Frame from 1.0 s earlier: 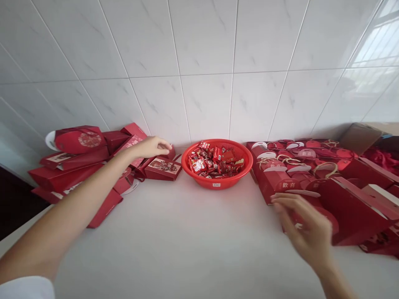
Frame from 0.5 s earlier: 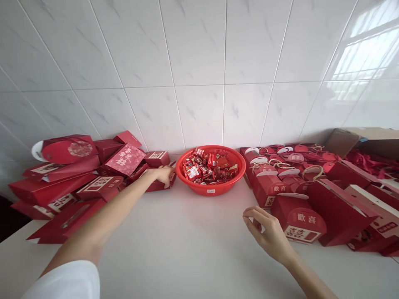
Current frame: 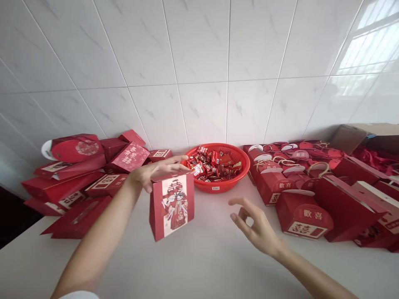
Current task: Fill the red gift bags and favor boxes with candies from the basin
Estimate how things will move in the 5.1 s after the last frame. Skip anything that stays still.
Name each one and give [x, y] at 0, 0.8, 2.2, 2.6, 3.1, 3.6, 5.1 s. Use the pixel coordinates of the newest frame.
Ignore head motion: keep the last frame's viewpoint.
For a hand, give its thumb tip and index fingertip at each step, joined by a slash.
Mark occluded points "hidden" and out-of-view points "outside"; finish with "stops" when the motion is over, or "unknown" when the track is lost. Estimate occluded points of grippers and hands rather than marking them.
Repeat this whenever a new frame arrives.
red favor box with wedding couple illustration: [173, 204] [211, 209] [215, 209] stops
handful of red wrapped candies: hidden hidden [226, 162] [226, 160] [223, 156] [220, 152] [221, 148]
left hand: [148, 195]/[188, 166] [211, 183]/[204, 191] [215, 183]/[218, 177] [218, 168]/[221, 163] [219, 156]/[220, 150] [218, 157]/[218, 141] [211, 155]/[205, 149]
right hand: [233, 211]/[229, 204] [220, 180]/[227, 192] [224, 152]/[225, 158] [227, 152]/[228, 155] [226, 153]/[229, 151] [219, 157]/[225, 154] [219, 154]/[223, 148]

